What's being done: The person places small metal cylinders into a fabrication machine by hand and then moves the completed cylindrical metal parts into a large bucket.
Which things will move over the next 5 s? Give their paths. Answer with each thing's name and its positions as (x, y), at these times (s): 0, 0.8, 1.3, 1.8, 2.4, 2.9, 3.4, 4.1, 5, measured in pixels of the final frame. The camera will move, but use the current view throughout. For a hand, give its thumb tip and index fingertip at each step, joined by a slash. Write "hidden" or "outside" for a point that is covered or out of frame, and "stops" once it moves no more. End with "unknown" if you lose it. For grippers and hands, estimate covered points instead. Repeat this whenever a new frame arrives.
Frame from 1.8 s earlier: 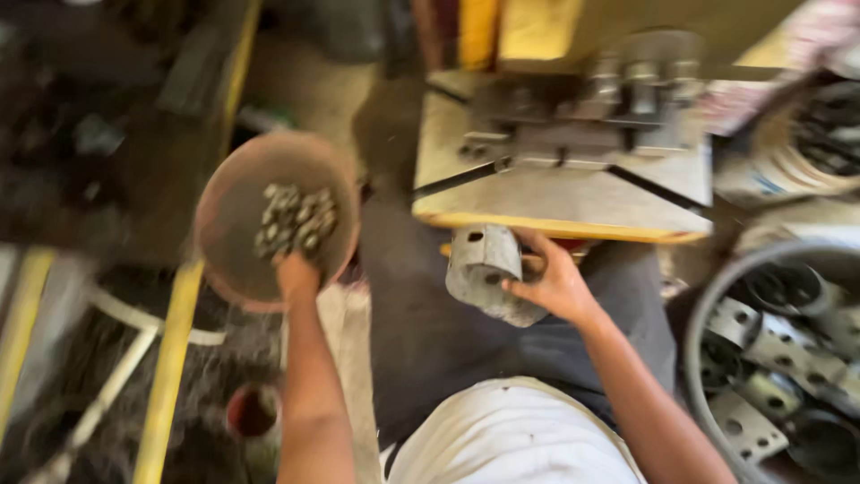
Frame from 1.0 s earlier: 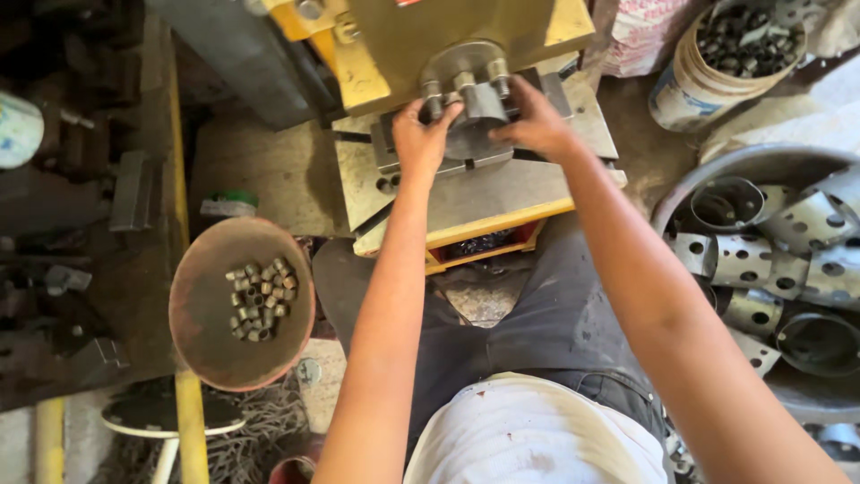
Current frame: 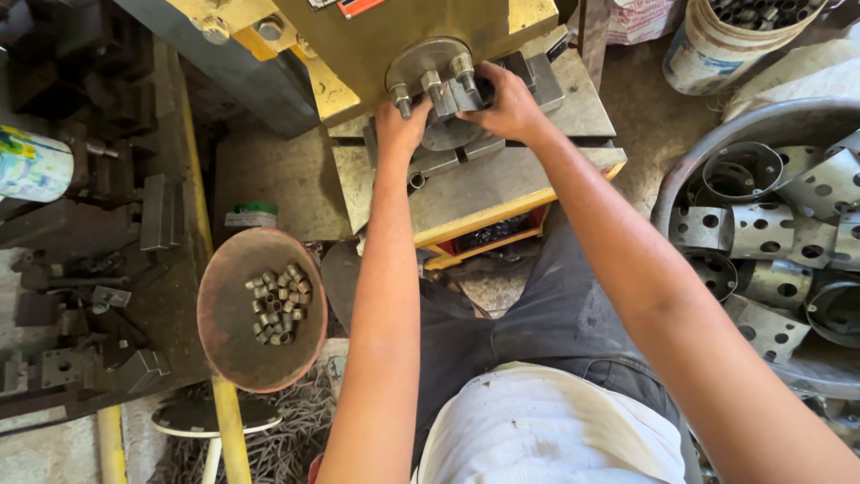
perforated metal cylinder: (451, 110) (460, 115) (460, 115) (458, 113) (458, 115) (453, 145) (465, 243) (467, 133) (458, 105)
small metal bushing: hidden hidden hidden hidden hidden hidden (429, 236) (424, 134) hidden
left hand: (435, 94)/(420, 98) (437, 99)/(422, 100) (426, 100)/(416, 116) (403, 140)/(391, 110) (426, 140)/(390, 106) (448, 176)/(407, 138) (303, 298)/(281, 293) (311, 282)/(289, 285) (441, 90)/(425, 105)
right hand: (464, 116)/(472, 75) (468, 114)/(483, 78) (467, 114)/(481, 77) (468, 112)/(484, 78) (468, 112)/(477, 82) (477, 178)/(491, 85) (481, 262)/(478, 214) (484, 162)/(494, 101) (469, 114)/(473, 79)

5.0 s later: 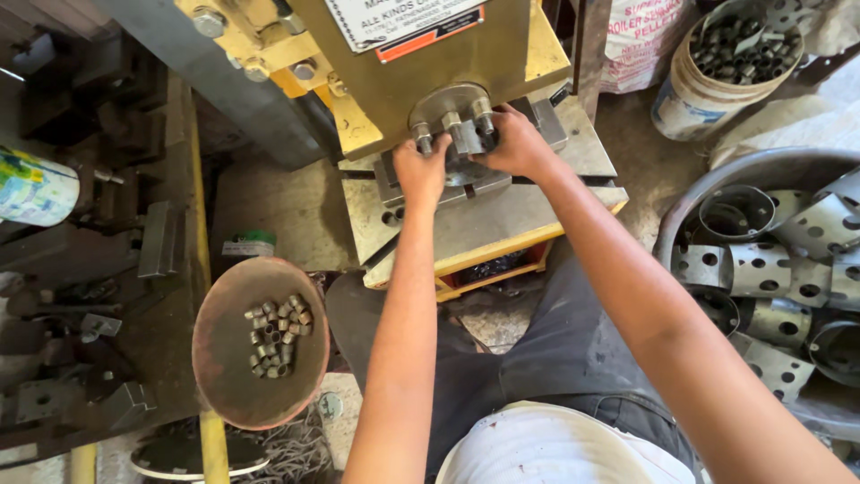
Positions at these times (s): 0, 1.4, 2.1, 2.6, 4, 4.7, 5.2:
perforated metal cylinder: (464, 151) (462, 147) (463, 145) (462, 144) (457, 188) (467, 281) (465, 147)
left hand: (448, 136)/(431, 149) (441, 129)/(430, 131) (445, 128)/(433, 131) (408, 124)/(394, 116) (453, 225)/(409, 183) (300, 316)/(293, 303) (316, 329)/(302, 326)
right hand: (474, 159)/(478, 127) (470, 149)/(484, 113) (471, 144)/(484, 116) (473, 142)/(486, 116) (471, 221)/(484, 146) (483, 293)/(479, 253) (473, 157)/(487, 111)

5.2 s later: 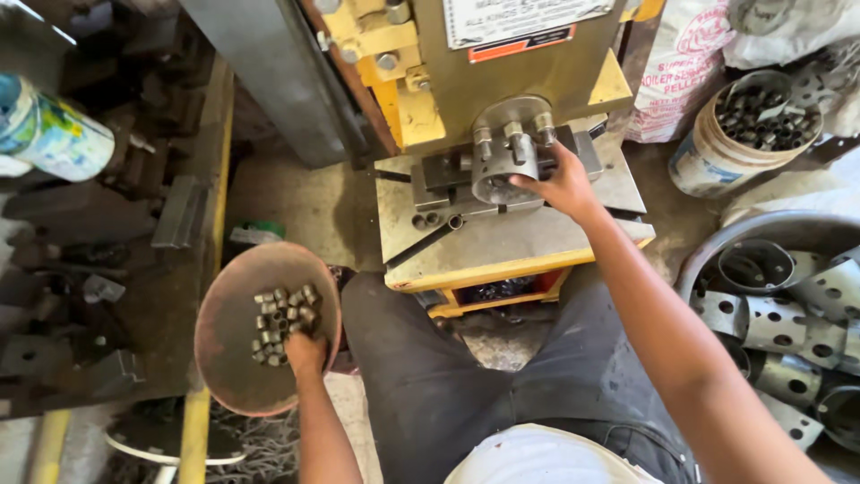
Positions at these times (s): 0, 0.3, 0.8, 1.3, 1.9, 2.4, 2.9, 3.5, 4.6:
left hand: (322, 331)/(308, 327) (335, 308)/(320, 304) (484, 149)/(473, 147) (476, 152)/(457, 150) (482, 151)/(462, 159) (482, 149)/(461, 152) (481, 151)/(459, 154) (478, 147)/(462, 145) (481, 143)/(467, 152)

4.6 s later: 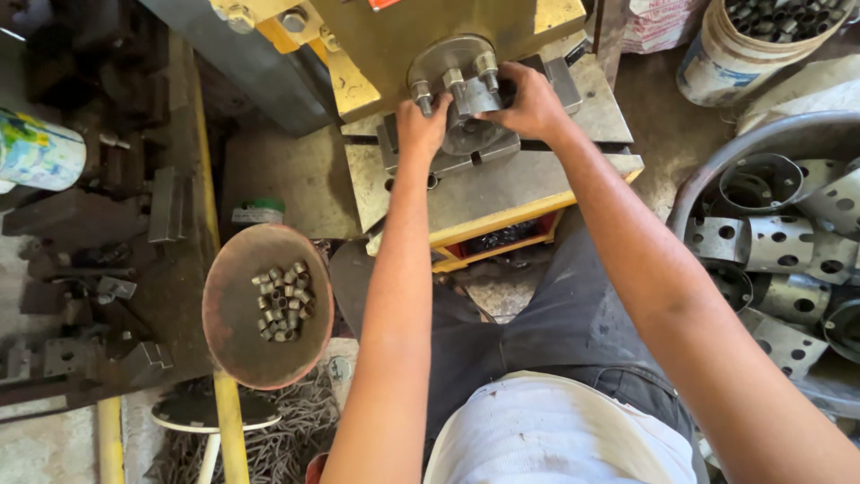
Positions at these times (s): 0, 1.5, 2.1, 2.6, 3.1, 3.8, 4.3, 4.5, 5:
perforated metal cylinder: (472, 114) (473, 114) (474, 115) (473, 114) (467, 190) (434, 289) (463, 248) (484, 152) (468, 117)
small metal bushing: hidden hidden hidden hidden (431, 181) (399, 305) (425, 249) (444, 156) hidden
small metal bushing: hidden hidden hidden hidden hidden hidden hidden (313, 286) (410, 130)
left hand: (450, 95)/(438, 107) (452, 137)/(421, 97) (451, 136)/(426, 99) (452, 140)/(422, 105) (444, 234)/(425, 181) (385, 286)/(377, 275) (307, 303)/(298, 307) (328, 279)/(315, 271) (426, 130)/(413, 114)
right hand: (479, 118)/(493, 78) (484, 114)/(500, 80) (484, 112)/(499, 80) (485, 111)/(497, 78) (488, 213)/(488, 150) (468, 297)/(438, 252) (488, 261)/(484, 205) (505, 177)/(507, 114) (483, 120)/(492, 86)

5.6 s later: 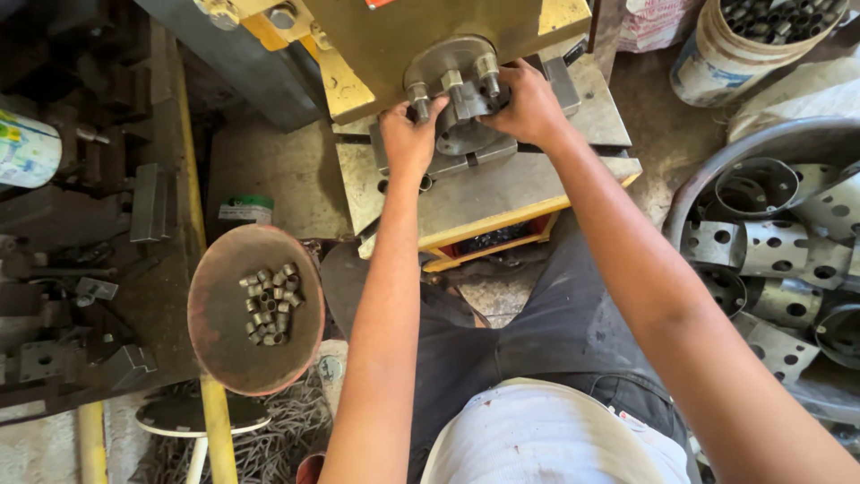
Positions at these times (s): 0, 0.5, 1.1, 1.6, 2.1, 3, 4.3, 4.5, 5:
perforated metal cylinder: (468, 117) (467, 119) (466, 113) (467, 113) (466, 112) (462, 164) hidden hidden hidden
perforated metal cylinder: (775, 350) (775, 350) (775, 350) (775, 350) (775, 350) (775, 350) (775, 350) (759, 346) (613, 238)
left hand: (444, 100)/(429, 109) (443, 98)/(429, 104) (445, 93)/(428, 104) (430, 111)/(409, 89) (416, 135)/(410, 96) (455, 209)/(421, 159) unknown
right hand: (480, 119)/(485, 81) (477, 121)/(484, 86) (474, 116)/(487, 83) (478, 109)/(488, 82) (478, 108)/(494, 87) (482, 196)/(489, 119) outside (744, 348)/(791, 335) (639, 258)/(636, 257)

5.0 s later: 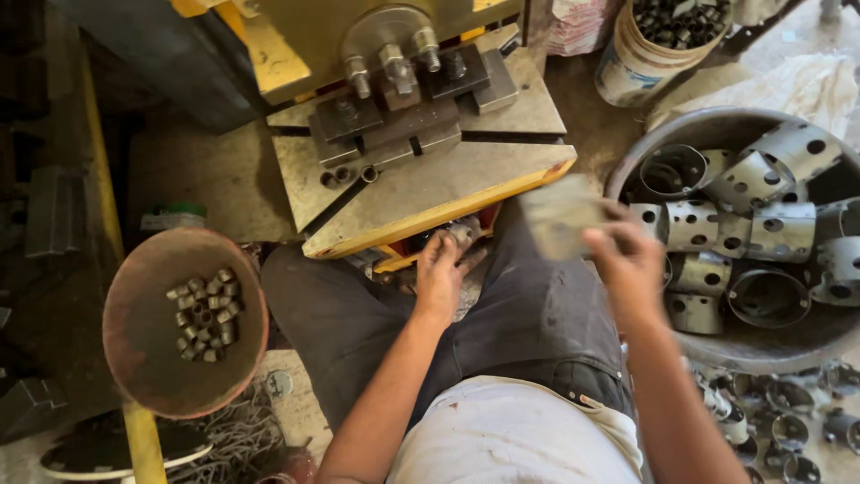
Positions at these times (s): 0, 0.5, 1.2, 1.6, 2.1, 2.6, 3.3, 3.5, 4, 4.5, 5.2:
perforated metal cylinder: (562, 218) (449, 263) (416, 114) (414, 101) (421, 110) (427, 111) (423, 107) (420, 108) (418, 110) (429, 101) (420, 205)
small metal bushing: (461, 235) (425, 203) (371, 156) (374, 94) hidden hidden hidden hidden hidden hidden (412, 218)
left hand: (448, 237)/(459, 236) (411, 225)/(424, 223) (388, 158)/(367, 142) (397, 88)/(380, 87) (403, 94)/(386, 103) (408, 95)/(389, 115) (418, 133)/(376, 93) (416, 132)/(377, 91) (409, 133)/(382, 105) (399, 163)/(365, 121) (256, 337)/(233, 328)
right hand: (587, 240)/(585, 240) (477, 272)/(487, 204) (427, 130)/(441, 83) (429, 107)/(435, 68) (430, 117)/(443, 70) (436, 110)/(439, 76) (436, 110)/(438, 74) (436, 110)/(439, 79) (434, 119)/(440, 73) (452, 133)/(454, 88) (451, 215)/(456, 166)

